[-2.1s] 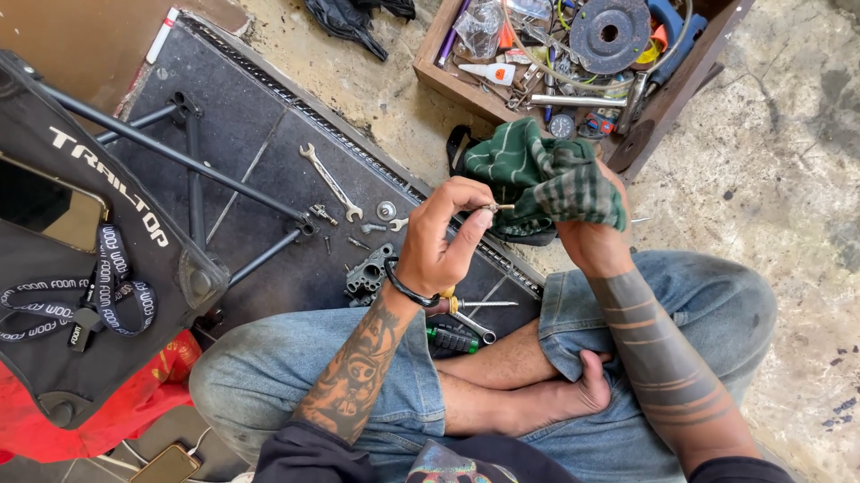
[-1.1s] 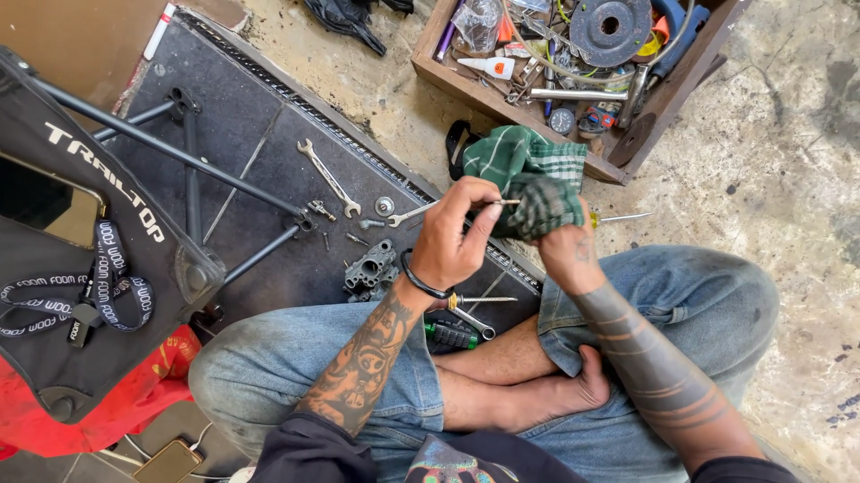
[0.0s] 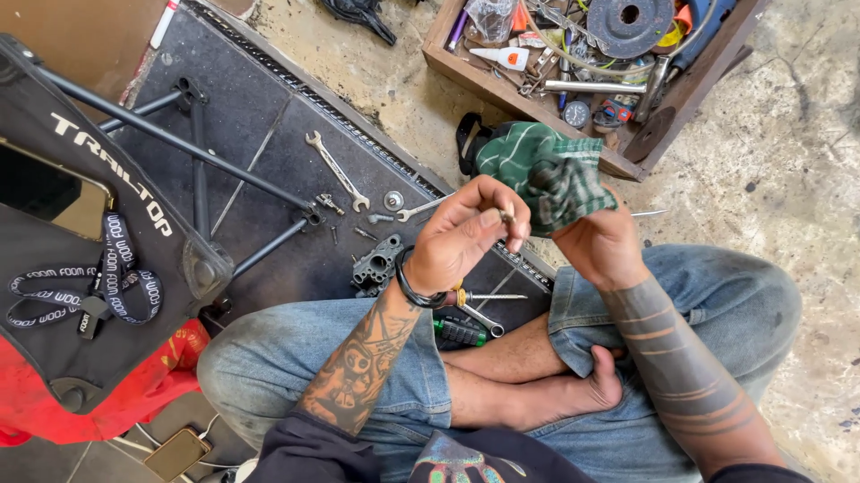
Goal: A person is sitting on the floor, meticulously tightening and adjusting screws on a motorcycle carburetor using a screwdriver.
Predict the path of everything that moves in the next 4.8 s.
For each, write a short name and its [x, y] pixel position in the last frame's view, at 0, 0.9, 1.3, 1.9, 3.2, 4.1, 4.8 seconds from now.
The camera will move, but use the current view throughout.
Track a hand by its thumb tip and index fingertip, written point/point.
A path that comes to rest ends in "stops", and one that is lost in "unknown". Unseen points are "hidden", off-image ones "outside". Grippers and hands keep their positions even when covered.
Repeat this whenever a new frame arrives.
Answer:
small brass carburetor jet: [507, 217] [515, 227] [519, 232] [533, 257] [550, 221] [524, 204] hidden
left hand: [496, 213]/[512, 210] [561, 444]/[570, 443] [504, 232]/[510, 222] [522, 268]/[518, 253] [534, 222]/[540, 211] [512, 205]/[519, 200] [502, 199]/[516, 198]
right hand: [573, 191]/[561, 185] [589, 190]/[569, 157] [584, 194]/[571, 175] [580, 189]/[563, 181] [582, 203]/[580, 188] [529, 207]/[535, 206] [518, 211]/[527, 208]

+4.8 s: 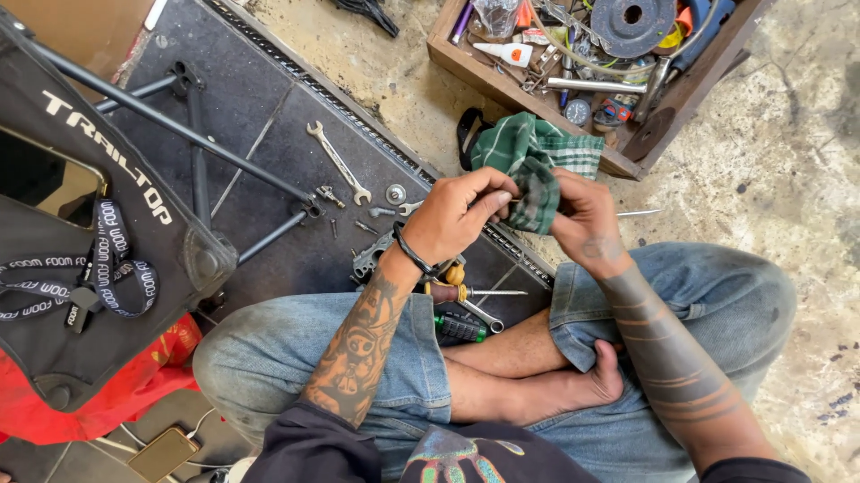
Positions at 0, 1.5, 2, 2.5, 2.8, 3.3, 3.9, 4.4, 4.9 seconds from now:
green plaid rag: [532, 164] [556, 158] [553, 155] [544, 156] [541, 164] [529, 160] stops
left hand: [503, 194]/[517, 193] [526, 191]/[512, 204] [520, 186]/[519, 181] [491, 171]/[492, 173] [513, 186]/[515, 172] [506, 195]/[505, 193] [507, 190]/[504, 177] [510, 184]/[506, 175] [513, 187]/[520, 178]
right hand: [520, 206]/[527, 203] [526, 193]/[518, 201] [530, 194]/[525, 188] [527, 189]/[526, 195] [554, 178]/[554, 182] [522, 188]/[524, 187] [519, 178]/[522, 181] [542, 173]/[542, 185] [531, 185]/[529, 182]

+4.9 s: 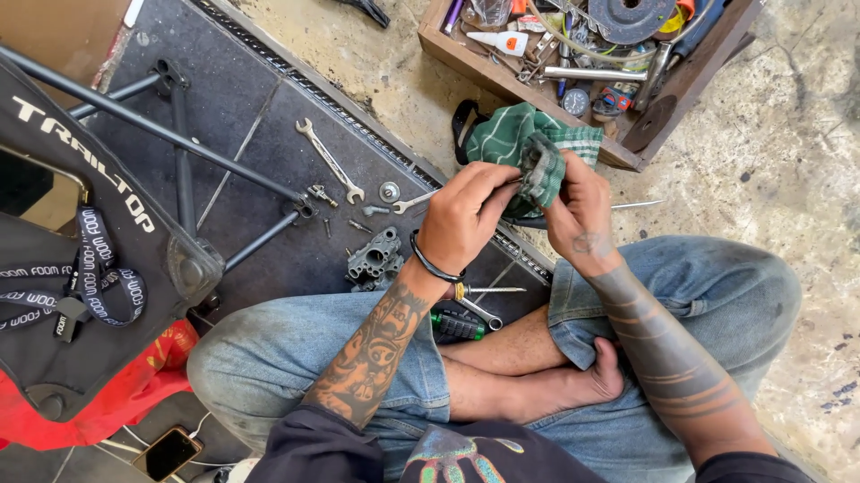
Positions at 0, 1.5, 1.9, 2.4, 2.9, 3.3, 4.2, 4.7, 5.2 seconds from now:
left hand: [512, 181]/[520, 171] [504, 180]/[515, 176] [501, 188]/[513, 178] [503, 178]/[510, 172] [504, 188]/[511, 183] [492, 168]/[489, 191] [502, 177]/[504, 185] [507, 188]/[508, 189] [503, 185]/[494, 204]
right hand: [531, 177]/[529, 175] [517, 193]/[525, 183] [526, 181]/[526, 187] [525, 183]/[528, 178] [523, 173]/[520, 185] [510, 190]/[512, 187] [512, 186]/[515, 187] [518, 187]/[520, 192] [510, 197]/[521, 197]

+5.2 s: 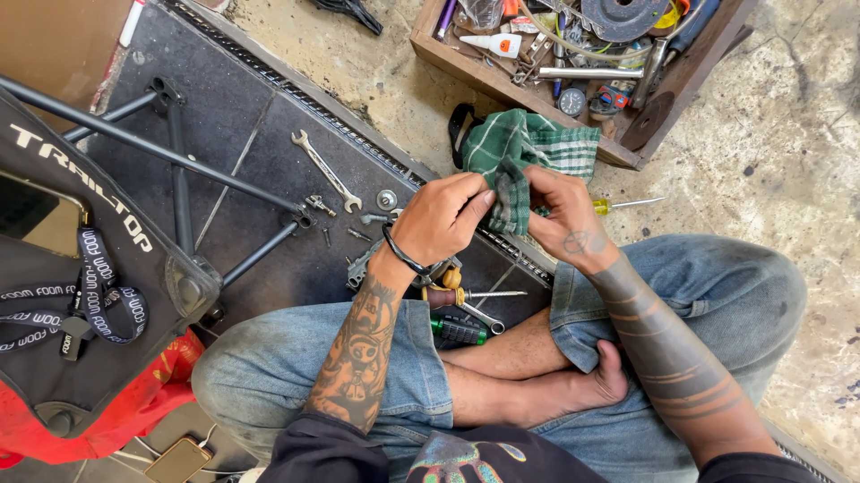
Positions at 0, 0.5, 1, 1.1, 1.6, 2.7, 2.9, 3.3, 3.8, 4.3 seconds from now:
left hand: [489, 191]/[482, 210] [493, 193]/[502, 188] [493, 189]/[489, 195] [495, 191]/[494, 193] [495, 185]/[497, 181] [490, 183]/[484, 204] [492, 183]/[488, 203] [492, 196]/[495, 194] [489, 188]/[484, 206] [496, 195]/[495, 206]
right hand: [498, 203]/[509, 202] [508, 191]/[504, 200] [504, 190]/[511, 196] [507, 189]/[514, 196] [504, 190]/[511, 190] [499, 197]/[513, 201] [495, 200]/[510, 201] [501, 197]/[502, 200] [499, 196]/[510, 203] [518, 189]/[514, 194]

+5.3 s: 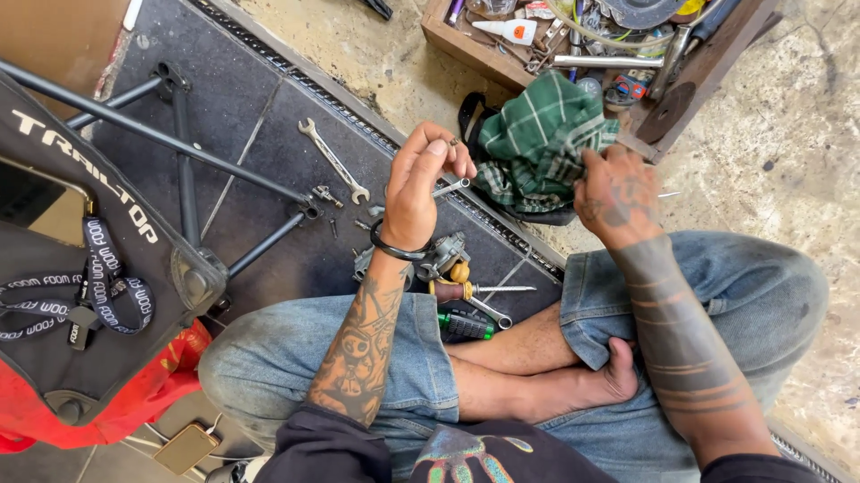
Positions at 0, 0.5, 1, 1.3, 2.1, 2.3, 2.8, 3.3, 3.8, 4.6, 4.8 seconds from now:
small brass carburetor jet: [453, 142] [528, 184] [527, 178] [530, 176] [518, 189] [515, 189] [519, 189] [525, 187] [521, 187] [558, 190] [549, 187]
gray metal carburetor body: [371, 260] [371, 260] [371, 260] [371, 260] [371, 260] [371, 260] [371, 260] [371, 260] [371, 260] [371, 260] [394, 252]
left hand: [441, 144]/[452, 157] [522, 191]/[523, 179] [517, 188]/[517, 173] [516, 188]/[514, 174] [514, 193]/[516, 183] [510, 193]/[515, 186] [515, 195]/[515, 191] [510, 195]/[519, 189] [514, 190]/[523, 184] [375, 271]/[379, 235] [389, 269]/[382, 226]
right hand: [580, 172]/[582, 154] [530, 191]/[531, 172] [536, 183]/[538, 169] [541, 179]/[543, 165] [524, 190]/[523, 185] [522, 192]/[522, 185] [524, 189]/[524, 186] [532, 186]/[533, 182] [530, 189]/[533, 182] [575, 188]/[580, 183] [569, 187]/[572, 183]

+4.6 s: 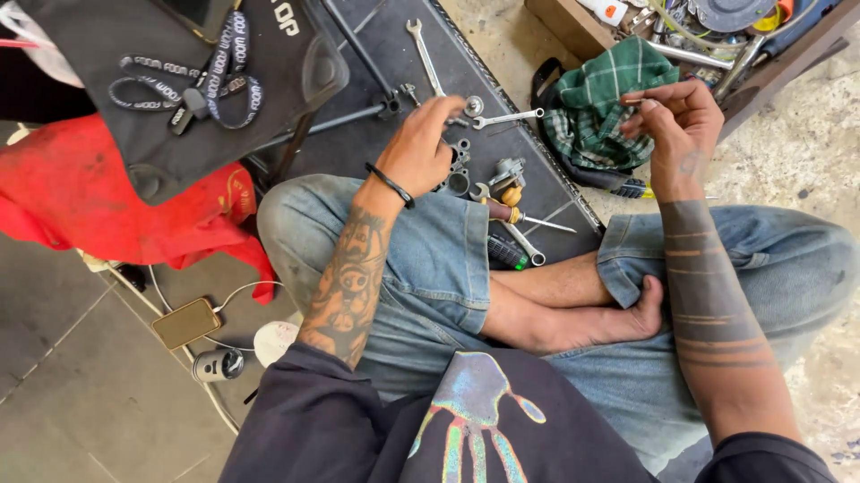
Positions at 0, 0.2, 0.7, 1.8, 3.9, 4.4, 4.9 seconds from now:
gray metal carburetor body: [454, 166] [449, 160] [440, 141] [483, 113] [462, 98] [437, 54] [462, 99]
left hand: [444, 144]/[462, 104] [440, 176]/[444, 134] [448, 161]/[435, 123] [455, 113]/[469, 81] [444, 116]/[454, 70] [414, 77]/[426, 30] [446, 117]/[429, 68]
right hand: [651, 102]/[658, 95] [644, 104]/[648, 99] [644, 106]/[647, 100] [531, 187]/[537, 180] unknown

